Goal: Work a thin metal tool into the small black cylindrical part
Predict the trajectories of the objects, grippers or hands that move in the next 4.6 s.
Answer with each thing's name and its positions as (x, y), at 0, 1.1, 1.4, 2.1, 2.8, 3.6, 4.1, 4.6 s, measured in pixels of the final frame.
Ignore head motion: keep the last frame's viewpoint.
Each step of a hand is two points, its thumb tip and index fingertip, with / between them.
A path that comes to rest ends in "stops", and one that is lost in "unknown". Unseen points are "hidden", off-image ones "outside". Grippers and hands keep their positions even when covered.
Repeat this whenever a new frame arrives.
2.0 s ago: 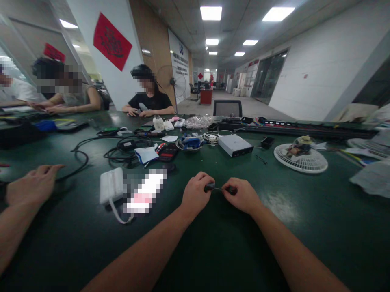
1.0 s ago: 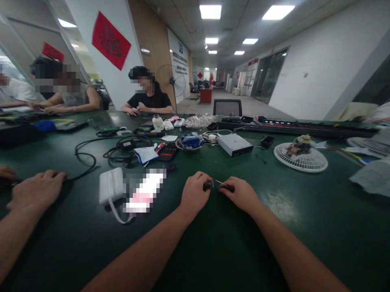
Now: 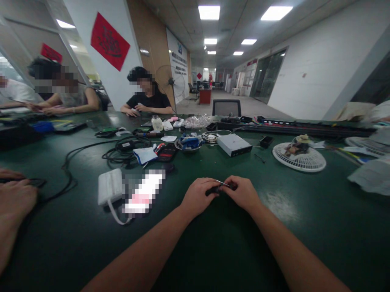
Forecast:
small black cylindrical part: (213, 190) (209, 186) (210, 188) (206, 184) (208, 185) (213, 190) (214, 191) (213, 182)
thin screwdriver with dark handle: (227, 185) (227, 187) (228, 186) (224, 186) (236, 173) (230, 181) (227, 183) (228, 180)
left hand: (217, 195)/(222, 186) (208, 187)/(213, 184) (209, 188)/(215, 186) (206, 185)/(210, 181) (208, 187)/(212, 183) (217, 194)/(220, 187) (219, 196)/(223, 185) (214, 187)/(218, 177)
right hand: (222, 187)/(224, 188) (224, 188)/(221, 188) (224, 188)/(220, 188) (221, 190)/(221, 189) (227, 174)/(226, 174) (220, 188)/(221, 187) (220, 188)/(222, 189) (225, 182)/(223, 180)

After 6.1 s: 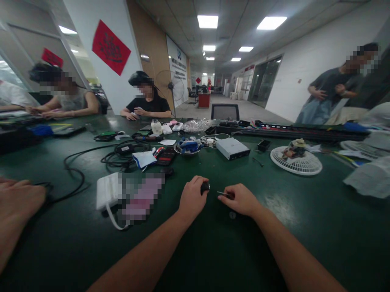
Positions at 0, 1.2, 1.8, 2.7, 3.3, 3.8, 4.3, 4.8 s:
small black cylindrical part: (205, 187) (173, 174) (211, 187) (219, 192) (220, 193) (219, 190) (219, 193) (217, 190)
thin screwdriver with dark handle: (227, 195) (243, 199) (237, 196) (232, 192) (237, 189) (237, 188) (236, 189) (231, 186)
left hand: (206, 190)/(209, 182) (175, 175)/(173, 171) (211, 189)/(214, 182) (219, 194)/(225, 185) (224, 199)/(228, 188) (223, 197)/(225, 187) (222, 199)/(227, 189) (220, 196)/(223, 188)
right hand: (220, 197)/(227, 202) (238, 219)/(233, 204) (231, 213)/(230, 205) (226, 193)/(225, 191) (227, 189)/(226, 189) (228, 188)/(225, 189) (226, 192)/(226, 191) (227, 191)/(224, 182)

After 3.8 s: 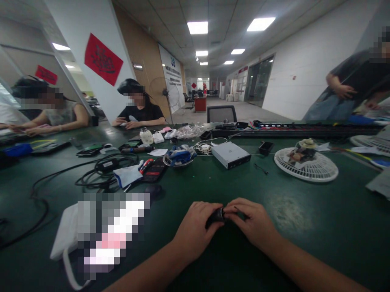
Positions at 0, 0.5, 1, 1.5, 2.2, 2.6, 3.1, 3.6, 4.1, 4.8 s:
small black cylindrical part: (216, 216) (216, 220) (213, 215) (205, 207) (214, 218) (217, 226) (218, 222) (215, 220) (220, 224) (206, 210)
thin screwdriver with dark handle: (238, 213) (237, 214) (231, 210) (231, 213) (229, 220) (231, 220) (234, 215) (236, 217) (233, 220) (231, 214)
left hand: (221, 225)/(223, 211) (220, 229)/(225, 214) (217, 224)/(221, 212) (207, 210)/(207, 202) (216, 226)/(219, 215) (221, 236)/(225, 220) (220, 231)/(225, 216) (219, 231)/(223, 220) (221, 234)/(229, 223) (209, 215)/(211, 206)
right hand: (226, 214)/(223, 215) (225, 218)/(225, 217) (226, 216)/(222, 203) (229, 216)/(222, 209) (227, 222)/(220, 217) (230, 222)/(220, 211) (230, 217)/(221, 207) (227, 220)/(224, 218) (231, 226)/(222, 215) (230, 216)/(221, 213)

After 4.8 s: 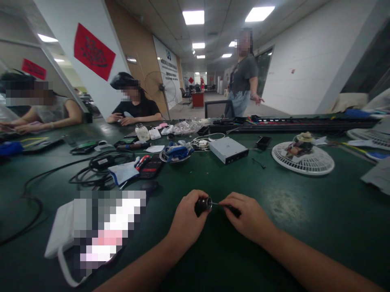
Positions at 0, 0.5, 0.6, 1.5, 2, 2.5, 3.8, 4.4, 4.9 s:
small black cylindrical part: (204, 204) (206, 208) (206, 210) (208, 213) (200, 199) (205, 201) (212, 219) (204, 209) (207, 213)
thin screwdriver with dark handle: (229, 208) (230, 213) (230, 210) (232, 211) (226, 217) (230, 220) (227, 214) stops
left hand: (206, 209)/(209, 200) (206, 211)/(211, 205) (206, 212)/(212, 206) (207, 212)/(216, 207) (203, 204)/(206, 193) (209, 208)/(212, 195) (216, 224)/(223, 214) (204, 211)/(210, 205) (208, 214)/(216, 208)
right hand: (228, 209)/(219, 207) (227, 214)/(218, 211) (227, 211)/(219, 208) (227, 213)/(219, 211) (220, 227)/(222, 219) (226, 217)/(220, 209) (222, 218)/(220, 208) (225, 214)/(220, 213) (226, 214)/(220, 212)

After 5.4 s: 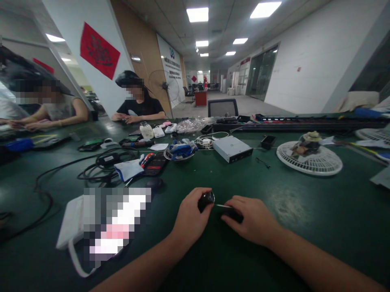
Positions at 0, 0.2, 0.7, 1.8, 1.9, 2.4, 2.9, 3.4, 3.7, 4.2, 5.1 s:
small black cylindrical part: (207, 199) (207, 197) (213, 211) (208, 207) (208, 207) (209, 209) (210, 209) (212, 209) (208, 197) (211, 198) (215, 212)
small round metallic disc: hidden hidden hidden hidden hidden (218, 208) (218, 209) (221, 208) (223, 207) (226, 206) hidden
left hand: (210, 204)/(212, 192) (210, 202)/(212, 188) (219, 217)/(224, 206) (209, 208)/(213, 200) (208, 209)/(214, 201) (211, 212)/(216, 207) (211, 212)/(218, 206) (212, 213)/(219, 205) (209, 202)/(212, 190) (214, 205)/(215, 190) (219, 217)/(224, 209)
right hand: (225, 218)/(227, 213) (226, 221)/(226, 216) (230, 210)/(224, 209) (231, 208)/(225, 206) (231, 209)/(224, 207) (230, 213)/(224, 212) (231, 215)/(225, 213) (230, 215)/(226, 213) (225, 221)/(229, 215) (229, 210)/(225, 205) (229, 213)/(225, 207)

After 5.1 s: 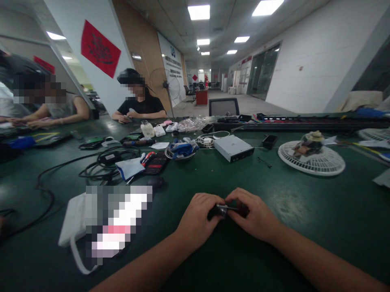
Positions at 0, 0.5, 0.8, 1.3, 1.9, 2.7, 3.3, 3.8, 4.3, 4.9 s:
small black cylindrical part: (217, 210) (209, 201) (210, 205) (211, 202) (212, 202) (217, 214) (219, 211) (219, 215) (221, 216) (210, 201)
left hand: (221, 216)/(226, 208) (211, 205)/(214, 197) (212, 207)/(219, 200) (213, 207)/(218, 196) (215, 207)/(218, 196) (222, 218)/(231, 209) (221, 216)/(234, 215) (223, 216)/(233, 213) (224, 222)/(232, 213) (214, 207)/(217, 196)
right hand: (231, 212)/(227, 205) (234, 207)/(225, 204) (234, 208)/(225, 205) (232, 208)/(229, 207) (234, 212)/(230, 208) (230, 211)/(231, 209) (232, 216)/(228, 209) (234, 213)/(228, 211) (231, 214)/(229, 206) (236, 207)/(230, 198)

